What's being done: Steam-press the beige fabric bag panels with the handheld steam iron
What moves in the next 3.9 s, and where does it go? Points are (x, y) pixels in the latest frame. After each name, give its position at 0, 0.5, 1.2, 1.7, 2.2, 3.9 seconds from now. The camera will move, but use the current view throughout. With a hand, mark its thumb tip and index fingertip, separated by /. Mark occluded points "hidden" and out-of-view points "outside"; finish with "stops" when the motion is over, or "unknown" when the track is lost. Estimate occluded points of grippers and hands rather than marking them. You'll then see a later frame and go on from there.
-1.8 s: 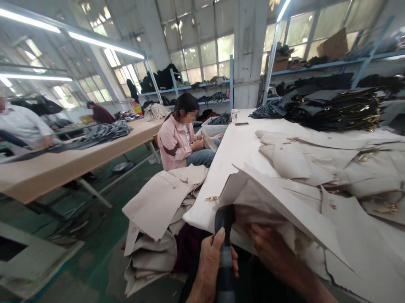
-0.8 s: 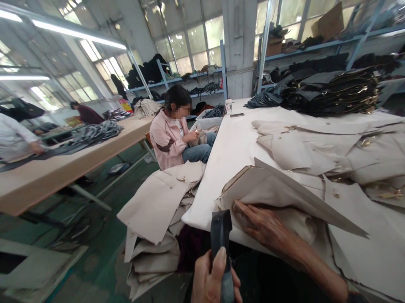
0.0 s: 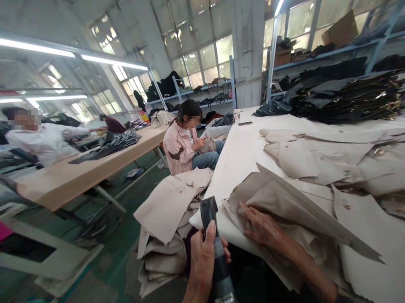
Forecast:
black handheld tool: (215, 244) (227, 229) (216, 221) (234, 223) (256, 226) (213, 241)
beige fabric panel with gold button: (301, 221) (302, 217) (295, 220) (273, 219) (280, 226) (293, 217)
left hand: (216, 220)/(226, 242) (228, 216)/(238, 236) (220, 216)/(230, 239) unknown
right hand: (249, 232)/(239, 203) (250, 231)/(239, 204) (251, 230)/(241, 208) (278, 194)/(272, 200) (275, 206)/(268, 205) (292, 206)/(286, 206)

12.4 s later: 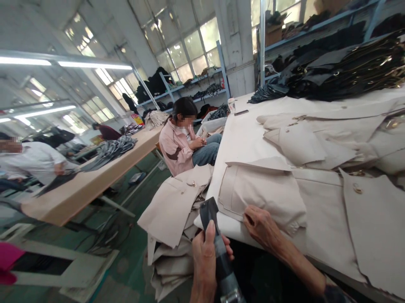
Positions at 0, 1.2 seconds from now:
black handheld tool: (217, 246) (221, 232)
left hand: (213, 220)/(227, 239) (220, 205)/(229, 226)

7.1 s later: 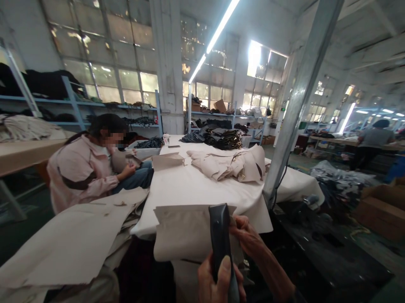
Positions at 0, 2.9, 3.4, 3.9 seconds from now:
beige fabric panel with gold button: (195, 234) hidden (205, 191) (206, 192)

